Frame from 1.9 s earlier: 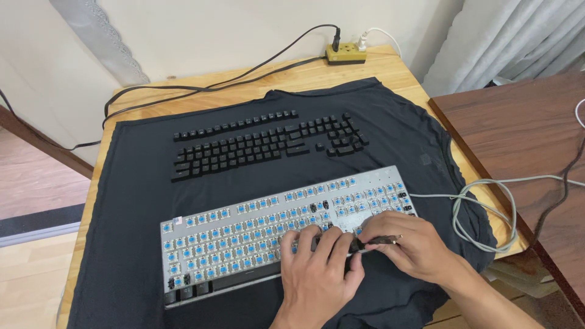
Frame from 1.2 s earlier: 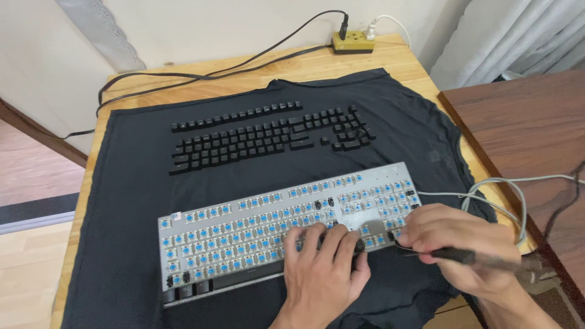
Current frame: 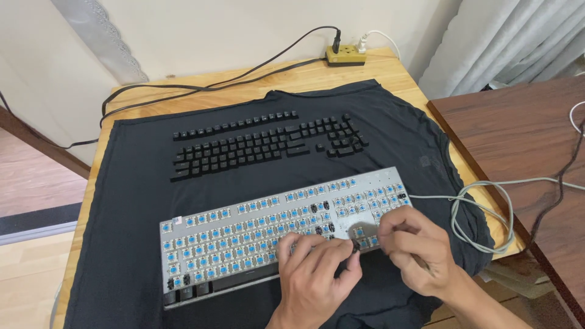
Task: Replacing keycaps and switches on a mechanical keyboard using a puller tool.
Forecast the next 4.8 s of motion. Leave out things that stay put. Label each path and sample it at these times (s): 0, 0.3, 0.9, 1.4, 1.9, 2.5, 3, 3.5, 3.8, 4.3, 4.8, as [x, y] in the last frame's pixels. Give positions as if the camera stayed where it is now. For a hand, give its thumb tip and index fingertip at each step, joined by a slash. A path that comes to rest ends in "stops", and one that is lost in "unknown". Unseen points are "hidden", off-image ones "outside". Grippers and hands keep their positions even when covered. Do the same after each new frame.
black keycap puller tool: [416, 256] [388, 257] [388, 243] [347, 158] [333, 154] [378, 198] [387, 228] [371, 248] [360, 262] [371, 245] [387, 253]
black keycap: [355, 246] [349, 242] [352, 233] hidden hidden [323, 154] stops
left hand: [353, 247]/[349, 251] [352, 246]/[348, 253] [350, 245]/[347, 246] [359, 246]/[355, 252] [357, 247]/[355, 249] [358, 247]/[351, 241] [358, 247]/[347, 241] [359, 250]/[343, 240] [349, 251]/[338, 241] [359, 250]/[339, 242] [362, 257]/[345, 244]
right hand: [392, 242]/[386, 254] [358, 259]/[352, 238] [361, 245]/[358, 233] [335, 162]/[333, 158] [327, 158]/[323, 155] [359, 207]/[354, 200] [373, 241]/[366, 234] [361, 253]/[350, 247] [360, 252]/[349, 253] [361, 249]/[353, 244] [365, 261]/[361, 252]

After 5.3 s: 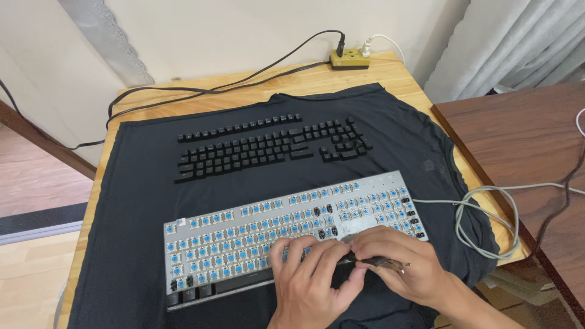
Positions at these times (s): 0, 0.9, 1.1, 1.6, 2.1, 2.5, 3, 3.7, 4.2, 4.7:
black keycap puller tool: [380, 262] [383, 240] [403, 253] [385, 266] [386, 213] [329, 148] [321, 149] [373, 211] [377, 226] [360, 262]
black keycap: [350, 257] [355, 256] [351, 255] [347, 250] [351, 202] hidden hidden [317, 159] stops
left hand: [361, 258]/[347, 249] [361, 260]/[351, 257] [358, 260]/[348, 262] [347, 251]/[344, 260] [347, 251]/[345, 248] [352, 254]/[346, 252] [352, 254]/[346, 254] [335, 260]/[331, 249] [335, 260]/[330, 250] [336, 260]/[325, 248]
right hand: [361, 267]/[357, 256] [365, 250]/[365, 238] [372, 247]/[381, 251] [354, 266]/[350, 245] [356, 216]/[352, 201] [323, 158]/[320, 147] [319, 166]/[318, 149] [362, 228]/[350, 219] [362, 243]/[359, 236] [350, 261]/[342, 264]

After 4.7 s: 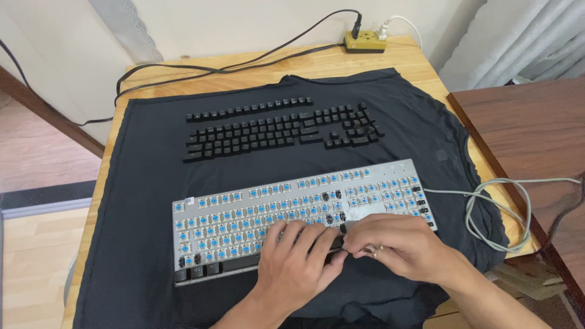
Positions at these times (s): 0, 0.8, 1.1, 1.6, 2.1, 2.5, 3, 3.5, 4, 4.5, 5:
black keycap puller tool: [369, 249] [366, 239] [392, 234] [371, 249] [377, 240] [379, 248] [380, 265] [388, 239] [331, 147] [329, 146] [357, 189]
black keycap: [338, 243] [338, 243] [337, 240] [341, 253] [337, 249] [332, 240] [334, 244] [345, 206] [317, 142] stops
left hand: [344, 246]/[333, 234] [347, 247]/[334, 230] [345, 245]/[332, 230] [351, 248]/[338, 238] [345, 255]/[335, 241] [338, 249]/[336, 243] [331, 247]/[329, 238] [341, 249]/[332, 241] [341, 244]/[342, 246] [337, 241]/[340, 244] [342, 244]/[336, 237]
right hand: [360, 247]/[350, 250] [355, 239]/[348, 241] [367, 240]/[361, 244] [348, 253]/[341, 245] [348, 251]/[344, 243] [357, 258]/[342, 248] [344, 253]/[339, 239] [366, 217]/[353, 211] [326, 145]/[322, 146] [325, 148]/[320, 145] [362, 199]/[331, 191]

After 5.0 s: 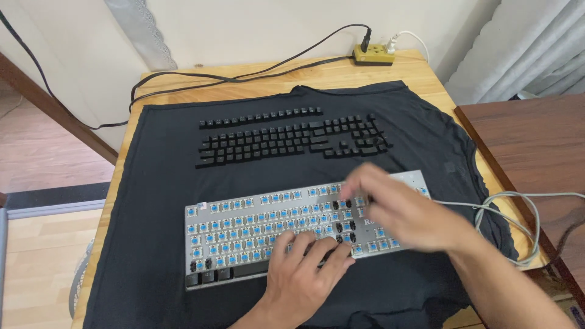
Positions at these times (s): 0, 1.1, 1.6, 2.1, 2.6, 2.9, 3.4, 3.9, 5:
black keycap puller tool: [369, 199] [381, 240] [362, 252] [358, 247] [390, 242] [383, 255] [383, 245] [384, 255] [385, 283]
left hand: [354, 253]/[348, 246] [344, 258]/[335, 244] [349, 256]/[332, 244] [346, 257]/[335, 242] [345, 259]/[333, 244] [363, 270]/[342, 238] [352, 259]/[338, 249] [339, 253]/[336, 255] [337, 257]/[337, 252]
right hand: [374, 209]/[343, 200] [358, 250]/[359, 245] [347, 258]/[341, 254] [351, 254]/[343, 252] [366, 251]/[361, 254] [355, 261]/[352, 252] [353, 257]/[349, 252] [363, 267]/[345, 257] [352, 260]/[345, 248]

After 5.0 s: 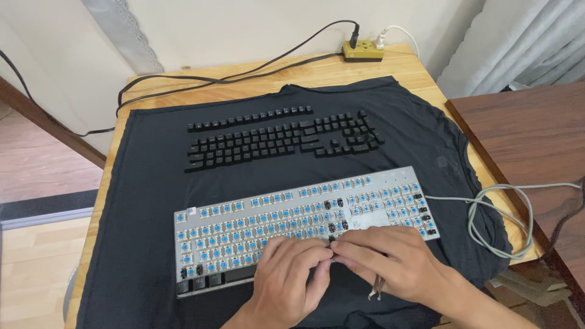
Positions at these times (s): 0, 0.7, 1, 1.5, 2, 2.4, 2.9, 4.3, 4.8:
black keycap puller tool: [377, 281] [345, 154] [318, 147] [321, 149] [359, 229] [370, 240] [340, 261] [335, 262] [353, 258]
black keycap: [331, 245] [324, 153] [320, 153] [314, 154] [308, 155] stops
left hand: [328, 257]/[328, 252] [338, 253]/[336, 251] [335, 252]/[334, 251] [335, 253]/[332, 251] [326, 258]/[318, 252] [326, 260]/[317, 252] [324, 256]/[314, 251] [327, 262]/[311, 245] [334, 260]/[319, 243]
right hand: [344, 260]/[336, 247] [328, 160]/[325, 148] [313, 154]/[310, 147] [313, 159]/[313, 148] [337, 241]/[323, 231] [348, 252]/[344, 242] [329, 266]/[322, 259] [331, 259]/[319, 260] [326, 267]/[321, 255]

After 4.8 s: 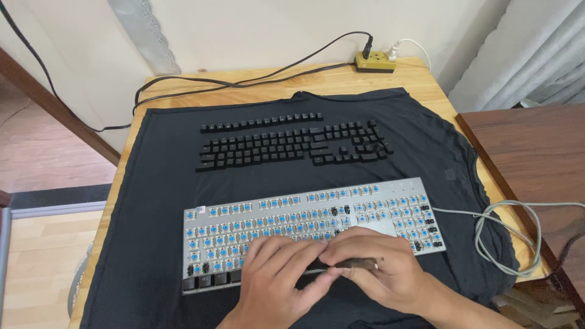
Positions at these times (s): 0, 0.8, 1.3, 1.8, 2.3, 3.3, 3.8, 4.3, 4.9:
black keycap puller tool: [358, 263] [366, 251] [368, 275] [368, 256] [319, 155] [332, 200] [332, 281] [332, 272] [349, 253]
black keycap: [318, 263] [320, 249] [321, 246] [327, 229] [319, 202] [306, 161] stops
left hand: [339, 264]/[325, 247] [325, 263]/[328, 254] [319, 258]/[313, 241] [334, 271]/[319, 247] [327, 265]/[325, 261] [320, 264]/[320, 263] [294, 275]/[294, 266] [317, 269]/[312, 260] [315, 269]/[309, 260]
right hand: [331, 270]/[327, 259] [330, 267]/[325, 260] [334, 257]/[328, 242] [336, 245]/[333, 236] [312, 160]/[309, 155] [313, 207]/[313, 198] [316, 273]/[313, 255] [340, 268]/[320, 258] [335, 264]/[329, 251]

